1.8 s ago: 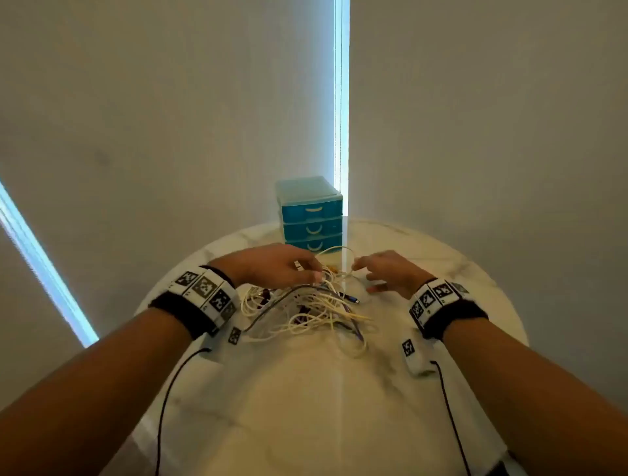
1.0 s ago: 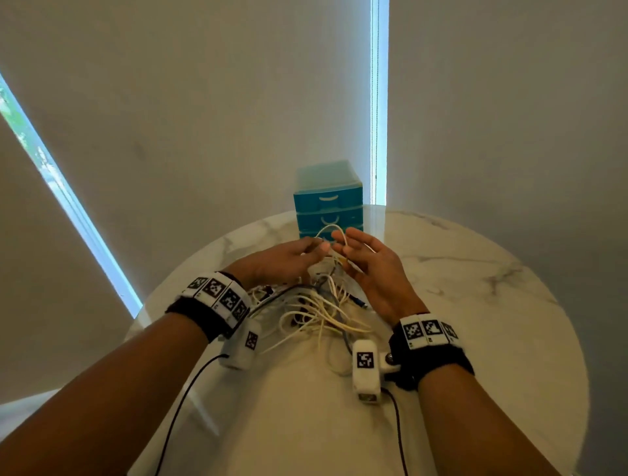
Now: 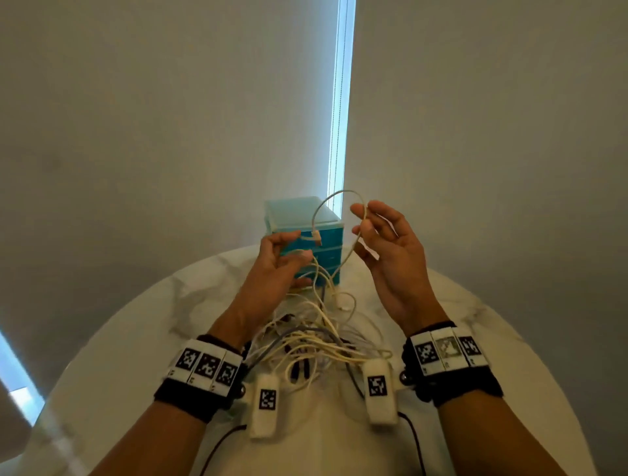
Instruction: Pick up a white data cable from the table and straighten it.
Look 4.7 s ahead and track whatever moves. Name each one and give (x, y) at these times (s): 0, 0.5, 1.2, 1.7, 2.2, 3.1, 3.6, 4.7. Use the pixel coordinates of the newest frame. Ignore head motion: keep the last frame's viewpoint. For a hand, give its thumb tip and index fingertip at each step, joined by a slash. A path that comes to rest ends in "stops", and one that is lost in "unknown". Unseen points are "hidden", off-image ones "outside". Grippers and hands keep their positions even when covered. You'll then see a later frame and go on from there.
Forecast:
thin white data cable: (361, 221) (349, 264) (327, 243) (359, 262) (354, 261) (344, 257) (345, 237) (308, 215)
tangled pile of cables: (314, 337) (318, 353) (301, 351) (306, 335) (306, 351) (309, 334) (314, 347) (300, 337)
left hand: (306, 252)/(298, 237) (328, 289)/(328, 283) (312, 272)/(314, 260) (289, 292)/(296, 286) (315, 281)/(309, 284) (284, 256)/(274, 267) (335, 271)/(341, 265) (308, 263)/(302, 262)
right hand: (369, 226)/(369, 208) (369, 254)/(368, 241) (326, 281)/(325, 276) (380, 251)/(378, 248) (338, 274)/(345, 265) (367, 257)/(364, 251) (360, 247)/(358, 236) (335, 261)/(333, 258)

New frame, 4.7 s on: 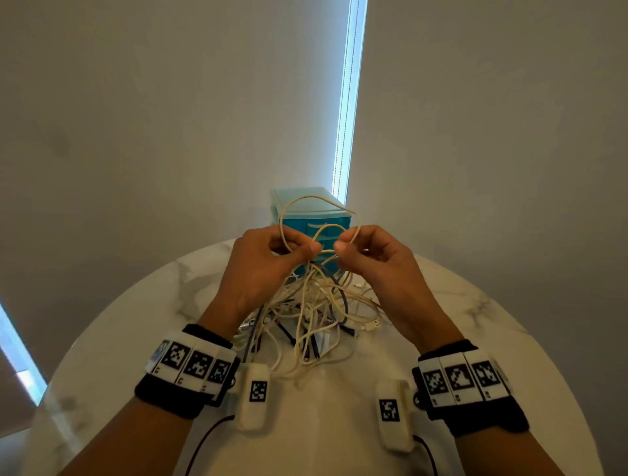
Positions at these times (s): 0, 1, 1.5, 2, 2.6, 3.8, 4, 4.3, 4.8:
thin white data cable: (319, 198) (285, 134) (303, 154) (335, 225) (248, 242) (309, 171) (316, 167) (265, 96) (206, 215)
tangled pile of cables: (310, 316) (306, 312) (317, 310) (332, 317) (300, 323) stops
left hand: (318, 245)/(312, 245) (305, 219)/(305, 221) (306, 246)/(318, 262) (333, 275)/(333, 279) (317, 231)/(317, 237) (288, 219)/(302, 243) (268, 213)/(274, 210) (215, 183)/(235, 191) (185, 192)/(202, 198)
right hand: (346, 244)/(343, 241) (325, 275)/(325, 266) (383, 230)/(387, 226) (407, 217)/(414, 205) (364, 243)/(364, 246) (416, 212)/(418, 210) (443, 195)/(442, 200) (405, 148)/(404, 149) (266, 258)/(267, 281)

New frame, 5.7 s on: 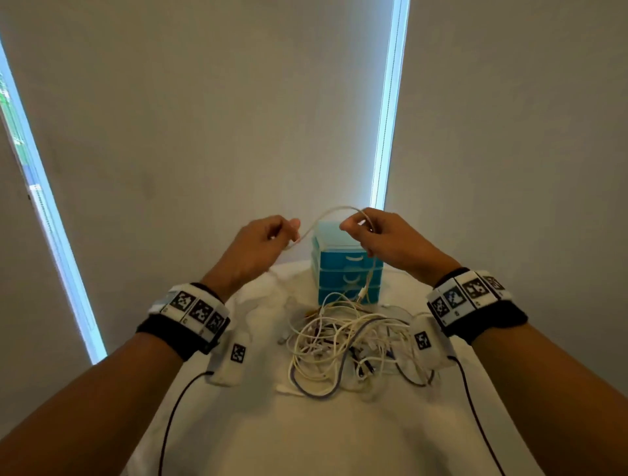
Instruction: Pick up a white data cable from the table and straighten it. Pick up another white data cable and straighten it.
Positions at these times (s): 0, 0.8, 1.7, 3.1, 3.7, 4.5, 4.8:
thin white data cable: (314, 224) (252, 287) (227, 303) (260, 322) (197, 339) stops
thicker white data cable: hidden hidden hidden hidden (358, 292) (361, 273) (345, 276)
left hand: (296, 216)/(299, 239) (290, 203)/(284, 229) (221, 230)/(211, 261) (331, 260)/(331, 288) (342, 268)/(341, 283) (344, 279)/(339, 282) (333, 265)/(340, 281)
right hand: (346, 219)/(345, 230) (241, 305)/(242, 306) (385, 259)/(368, 262) (345, 267)/(349, 266) (367, 289)/(368, 282) (382, 282)/(388, 278) (358, 296)/(361, 289)

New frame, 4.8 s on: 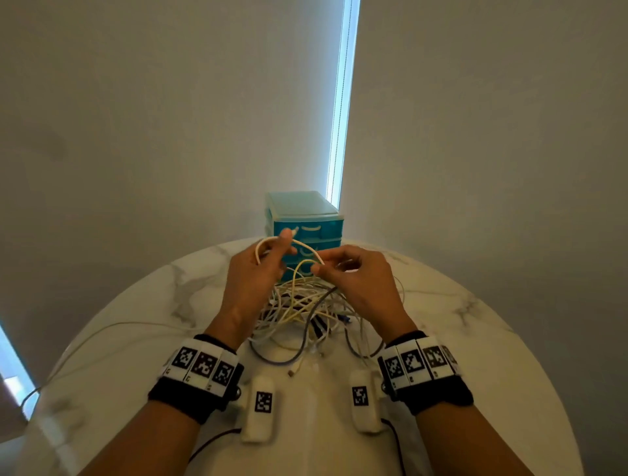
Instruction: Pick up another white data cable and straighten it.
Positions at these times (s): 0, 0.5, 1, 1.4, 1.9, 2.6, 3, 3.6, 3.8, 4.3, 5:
thin white data cable: (118, 323) (123, 321) (121, 320) (106, 322) (115, 319) (117, 321) (114, 325) (107, 328) (101, 334) (99, 337) (86, 337)
thicker white data cable: (299, 243) (314, 220) (308, 236) (271, 219) (295, 197) (303, 215) (253, 221) (301, 215) (305, 230) (323, 198) (309, 231)
left hand: (285, 231)/(294, 250) (307, 243)/(317, 253) (319, 263)/(315, 252) (277, 233)/(274, 230) (289, 236)/(296, 241) (321, 262)/(319, 254) (263, 224)/(268, 224) (282, 248)/(285, 252) (282, 255)/(287, 254) (296, 250)/(302, 257) (280, 234)/(289, 255)
right hand: (315, 265)/(318, 258) (348, 248)/(350, 244) (338, 233)/(339, 222) (318, 264)/(311, 265) (334, 255)/(331, 249) (340, 230)/(333, 218) (310, 267)/(311, 250) (345, 241)/(346, 237) (347, 251)/(348, 242) (379, 229)/(381, 216) (356, 235)/(361, 222)

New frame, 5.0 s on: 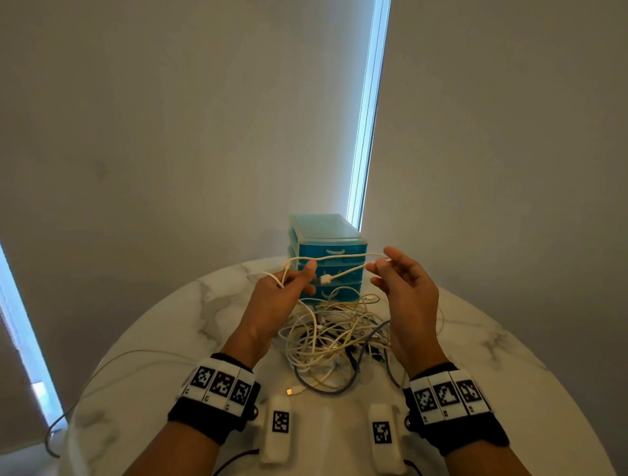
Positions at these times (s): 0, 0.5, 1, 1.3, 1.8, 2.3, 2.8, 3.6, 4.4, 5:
thin white data cable: (128, 351) (126, 354) (147, 325) (164, 323) (124, 375) (138, 352) (128, 337) (109, 357) (124, 334) (118, 349)
thicker white data cable: (339, 256) (382, 281) (349, 262) (353, 256) (338, 272) (357, 253) (340, 270) (382, 215) (382, 258) (338, 268)
tangled pile of cables: (332, 342) (332, 342) (332, 342) (332, 342) (332, 342) (332, 342) (332, 342) (332, 322) (340, 320) (337, 327)
left hand: (311, 259)/(317, 279) (304, 267)/(299, 308) (288, 234)/(298, 244) (318, 237)/(333, 236) (301, 209)/(318, 225) (339, 272)/(327, 281) (325, 198)/(308, 230) (325, 273)/(317, 269) (325, 244)/(322, 237) (310, 279)/(298, 276)
right hand: (385, 262)/(390, 250) (383, 280)/(400, 263) (367, 256)/(371, 248) (352, 263)/(356, 255) (378, 261)/(365, 253) (364, 269)/(354, 245) (355, 264)/(329, 255) (334, 187)/(325, 190) (324, 258)/(322, 266) (357, 274)/(346, 277)

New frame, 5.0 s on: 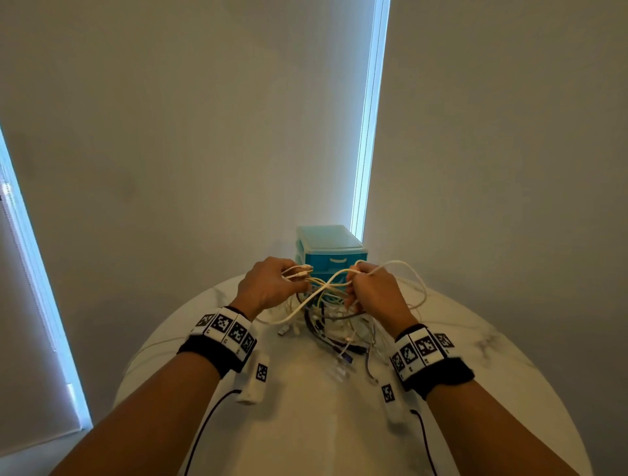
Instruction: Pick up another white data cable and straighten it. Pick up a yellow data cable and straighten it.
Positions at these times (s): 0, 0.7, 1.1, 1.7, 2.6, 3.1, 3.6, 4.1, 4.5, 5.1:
thin white data cable: (152, 344) (147, 353) (142, 349) (147, 235) (134, 374) (135, 370) (143, 370) (158, 363) (168, 356) (160, 357)
thicker white data cable: (339, 275) (363, 256) (351, 275) (237, 324) (295, 302) (294, 290) (148, 379) (162, 372) (175, 363) (164, 364)
yellow data cable: hidden hidden hidden hidden hidden hidden (323, 339) (325, 327) (358, 272) (327, 272)
tangled pile of cables: (334, 322) (333, 326) (332, 335) (332, 335) (332, 335) (332, 335) (340, 343) (339, 328) (360, 329) (346, 332)
left hand: (314, 284)/(303, 282) (300, 295)/(289, 299) (292, 258)/(292, 246) (174, 164)/(168, 174) (308, 287)/(309, 312) (300, 271)/(304, 296) (315, 346)/(310, 328) (293, 311)/(305, 294) (354, 289)/(339, 291) (296, 254)/(291, 272)
right hand: (355, 280)/(345, 282) (429, 208)/(424, 209) (392, 223)/(395, 222) (259, 318)/(243, 316) (311, 276)/(314, 259) (308, 292)/(315, 274) (331, 314)/(333, 308) (350, 316)/(350, 318) (375, 274)/(375, 270) (355, 295)/(353, 300)

